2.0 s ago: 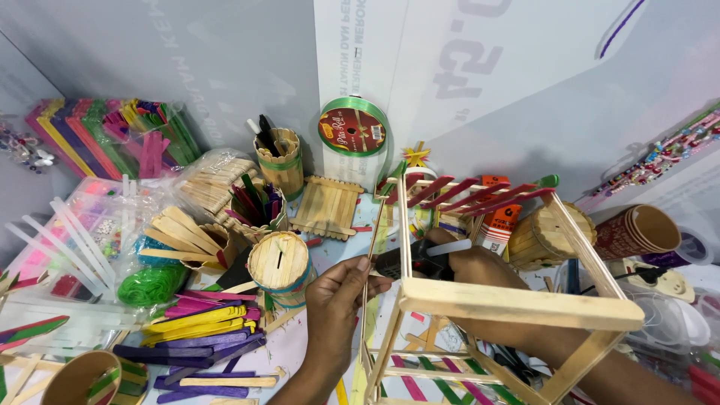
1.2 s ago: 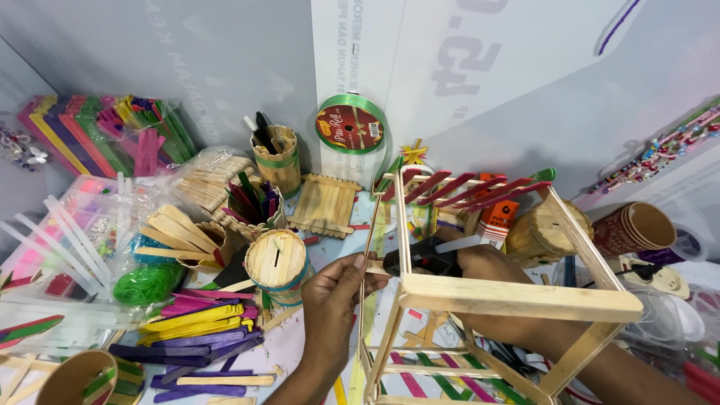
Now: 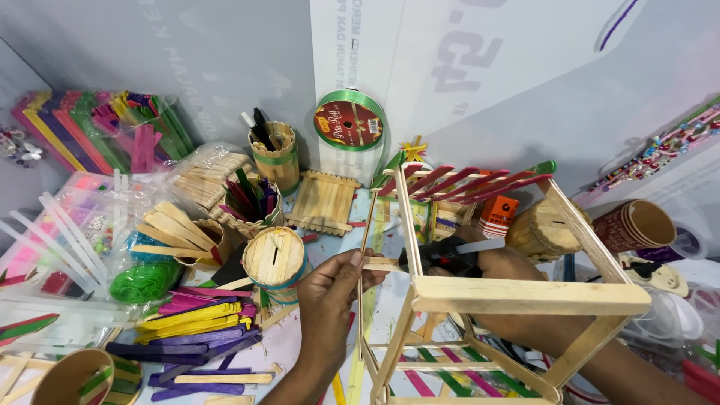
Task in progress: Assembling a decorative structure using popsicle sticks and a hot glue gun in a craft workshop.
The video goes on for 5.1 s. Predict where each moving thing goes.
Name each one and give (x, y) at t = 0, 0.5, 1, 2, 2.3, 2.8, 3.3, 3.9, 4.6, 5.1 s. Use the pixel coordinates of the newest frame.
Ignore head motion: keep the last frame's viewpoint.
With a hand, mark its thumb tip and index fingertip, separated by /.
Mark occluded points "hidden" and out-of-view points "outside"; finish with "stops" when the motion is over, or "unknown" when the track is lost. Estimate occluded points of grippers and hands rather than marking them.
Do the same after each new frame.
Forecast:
hexagonal popsicle stick frame with colored slats: (481, 290) (488, 292) (496, 298) (503, 301) (507, 302) (494, 296) (491, 291) (493, 299) (502, 304) (502, 308)
black hot glue gun: (443, 255) (455, 257) (462, 259) (427, 257) (413, 256) (425, 253) (450, 254) (459, 252) stops
right hand: (435, 268)/(433, 256) (447, 272)/(446, 241) (464, 277)/(461, 250) (428, 275)/(436, 263) (446, 285)/(413, 270) (424, 271)/(440, 262) (456, 277)/(455, 239) (453, 267)/(457, 248) (453, 271)/(475, 246) (459, 277)/(475, 235)

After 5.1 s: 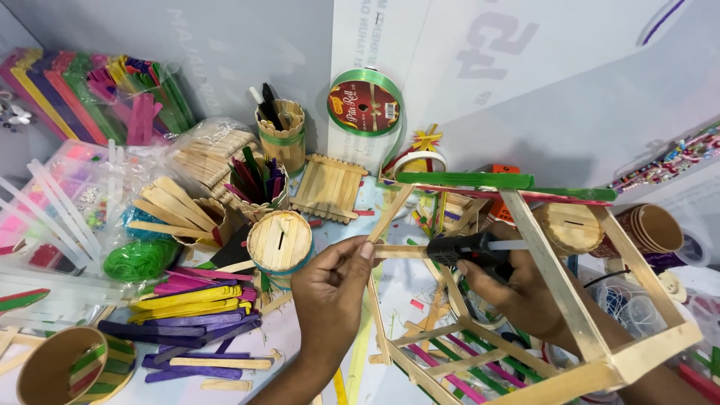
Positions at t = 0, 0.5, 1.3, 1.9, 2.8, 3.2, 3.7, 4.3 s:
hexagonal popsicle stick frame with colored slats: (518, 306) (518, 305) (520, 306) (513, 302) (512, 302) (515, 301) (520, 303) (514, 292)
black hot glue gun: (467, 250) (469, 248) (466, 248) (463, 256) (452, 253) (452, 247) (467, 263) (460, 257)
right hand: (467, 271)/(485, 230) (469, 269)/(486, 244) (462, 272)/(481, 264) (474, 282)/(474, 265) (465, 276)/(449, 261) (450, 266)/(449, 242) (466, 282)/(455, 258) (458, 279)/(469, 266)

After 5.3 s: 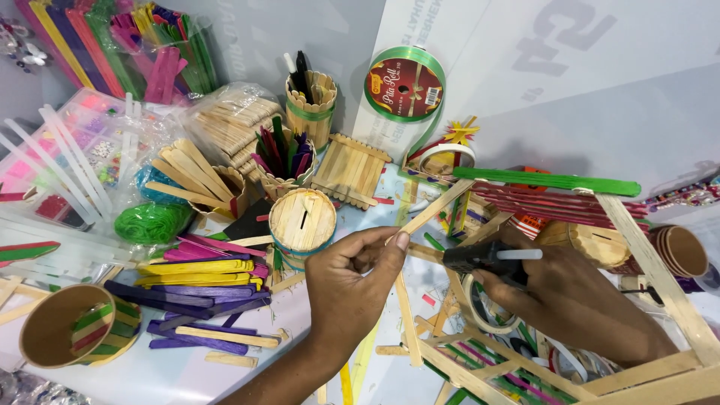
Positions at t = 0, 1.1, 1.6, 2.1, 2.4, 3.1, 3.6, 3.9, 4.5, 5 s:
hexagonal popsicle stick frame with colored slats: (551, 301) (551, 299) (548, 298) (547, 295) (546, 294) (545, 291) (522, 282) (511, 277) (507, 290) (513, 299)
black hot glue gun: (485, 258) (495, 253) (486, 256) (485, 256) (489, 251) (487, 250) (548, 260) (536, 279) (526, 266) (648, 232)
left hand: (404, 240)/(403, 230) (402, 239)/(401, 229) (402, 239)/(402, 230) (402, 239)/(401, 231) (401, 238)/(400, 230) (399, 237)/(400, 229) (394, 231)/(392, 221) (397, 227)/(393, 218) (388, 228)/(382, 216) (391, 233)/(390, 226)
right hand: (482, 283)/(497, 273) (493, 273)/(496, 252) (482, 280)/(485, 265) (483, 283)/(488, 249) (488, 277)/(489, 233) (489, 277)/(494, 259) (579, 303)/(573, 279) (546, 316)/(543, 278) (542, 287)/(538, 253) (672, 223)/(650, 239)

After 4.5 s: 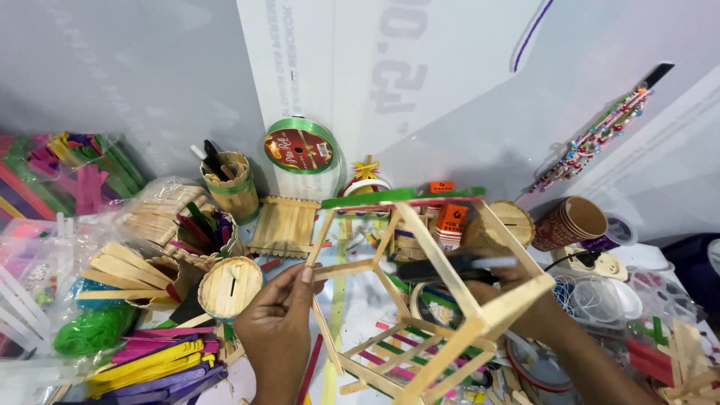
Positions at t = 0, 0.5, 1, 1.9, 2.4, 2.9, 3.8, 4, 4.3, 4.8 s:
hexagonal popsicle stick frame with colored slats: (425, 298) (435, 305) (432, 307) (358, 293) (318, 304) (338, 262) (363, 196) (366, 201) (378, 210) (411, 206)
black hot glue gun: (450, 270) (536, 213) (524, 212) (518, 220) stops
left hand: (308, 273)/(304, 263) (313, 277)/(315, 270) (318, 276)/(327, 269) (321, 279)/(330, 270) (325, 280)/(338, 272) (324, 278)/(335, 274) (333, 289)/(351, 294) (342, 294)/(355, 299) (362, 310)/(371, 313) (290, 318)/(303, 340)
right hand: (468, 285)/(457, 256) (547, 200)/(539, 218) (530, 214)/(534, 200) (432, 306)/(432, 283) (428, 310)/(427, 286) (427, 297)/(434, 259) (436, 276)/(435, 262) (443, 271)/(441, 255) (459, 262)/(452, 244) (488, 244)/(470, 236)

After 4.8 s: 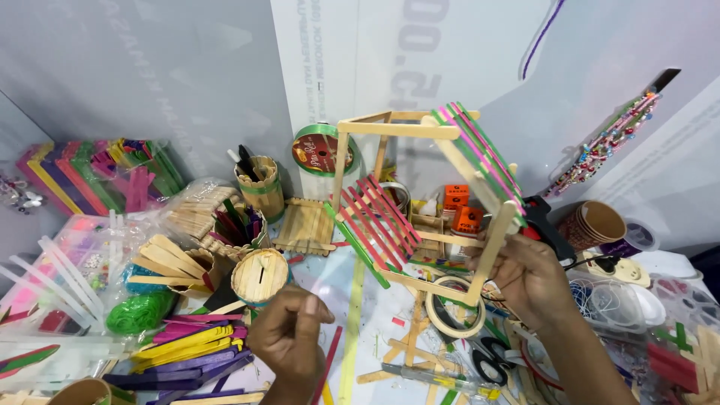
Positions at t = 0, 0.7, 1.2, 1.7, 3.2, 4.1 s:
hexagonal popsicle stick frame with colored slats: (425, 205) (406, 227) (393, 225) (394, 217) (393, 225) (393, 224)
left hand: (313, 298)/(324, 319) (378, 294)/(375, 315) (368, 287)/(367, 314) (355, 281)/(361, 300) (348, 283)/(346, 301) (349, 284)/(359, 293)
right hand: (500, 241)/(482, 234) (492, 252)/(482, 253) (497, 248)/(484, 238) (494, 271)/(496, 243) (467, 296)/(482, 273) (457, 293)/(469, 264)

